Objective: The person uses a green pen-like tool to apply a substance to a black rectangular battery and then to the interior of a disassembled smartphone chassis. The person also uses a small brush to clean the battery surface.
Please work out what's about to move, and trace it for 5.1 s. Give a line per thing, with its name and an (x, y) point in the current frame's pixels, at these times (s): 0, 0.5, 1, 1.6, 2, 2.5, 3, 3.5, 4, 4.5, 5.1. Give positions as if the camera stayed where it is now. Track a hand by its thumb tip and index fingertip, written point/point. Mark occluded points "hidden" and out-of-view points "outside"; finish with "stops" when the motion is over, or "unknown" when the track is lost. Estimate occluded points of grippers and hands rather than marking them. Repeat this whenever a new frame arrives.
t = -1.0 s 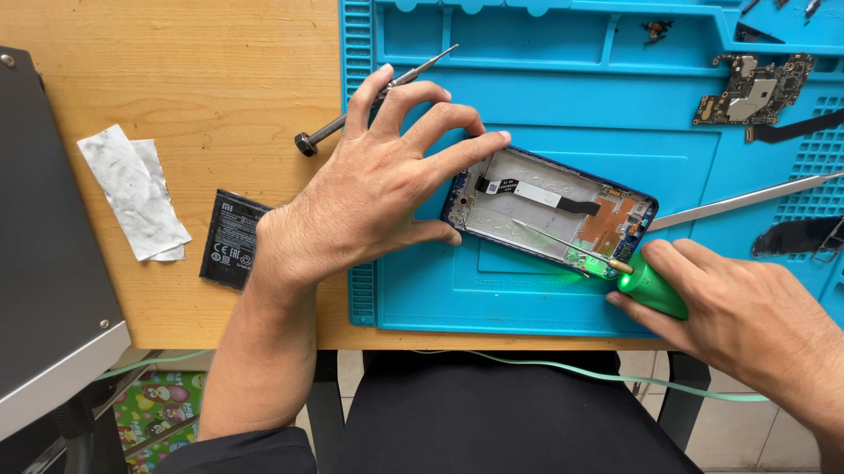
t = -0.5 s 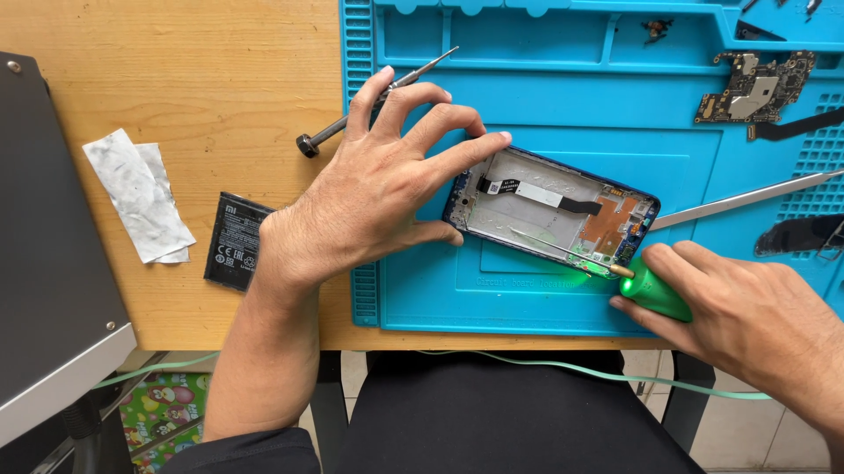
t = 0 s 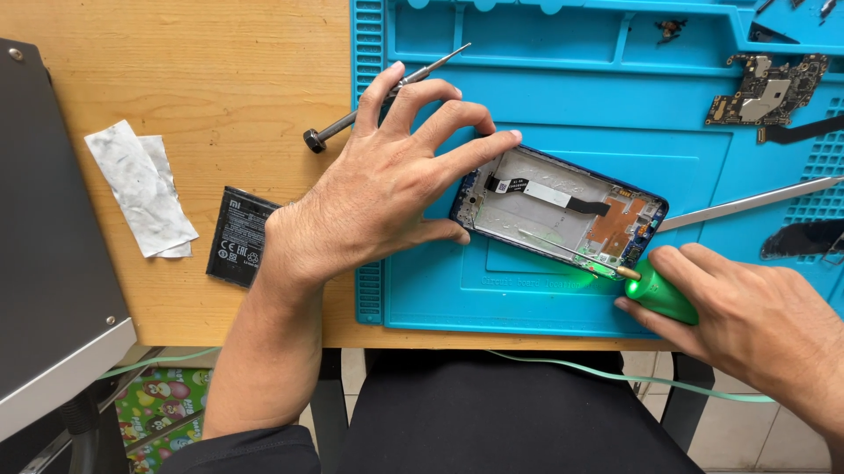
green pen-like tool with metal tip: (648, 287) (645, 289) (626, 306) (621, 308) (614, 308) (613, 308) (619, 302) (636, 281) (625, 285) (619, 289) (616, 285)
right hand: (628, 314)/(681, 288) (624, 321)/(677, 294) (601, 332)/(656, 316) (597, 334)/(648, 310) (591, 333)/(644, 311) (585, 331)/(639, 313) (596, 327)/(650, 302) (616, 310)/(675, 285) (606, 315)/(656, 283) (602, 315)/(647, 285) (598, 311)/(642, 276)

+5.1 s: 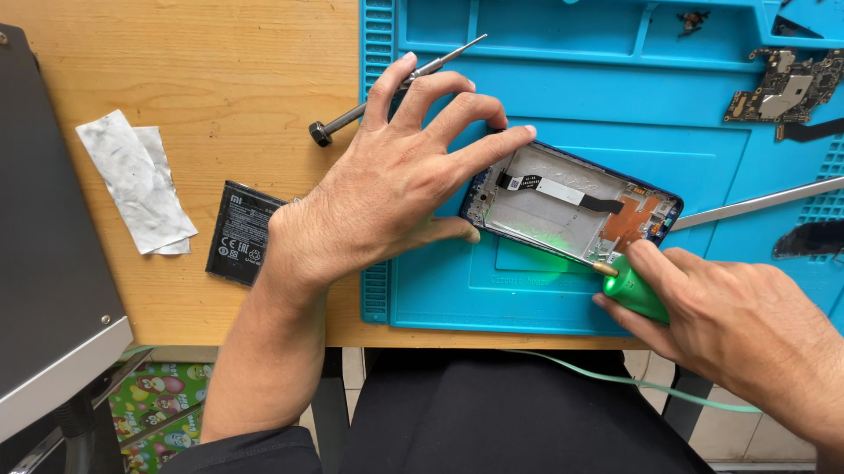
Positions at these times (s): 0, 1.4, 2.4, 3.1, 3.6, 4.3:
green pen-like tool with metal tip: (626, 283) (624, 280) (628, 278) (639, 285) (640, 291) (652, 297)
right hand: (607, 309)/(653, 274) (604, 313)/(646, 272) (606, 308)/(649, 270) (618, 314)/(673, 285) (620, 320)/(674, 290) (630, 324)/(682, 295)

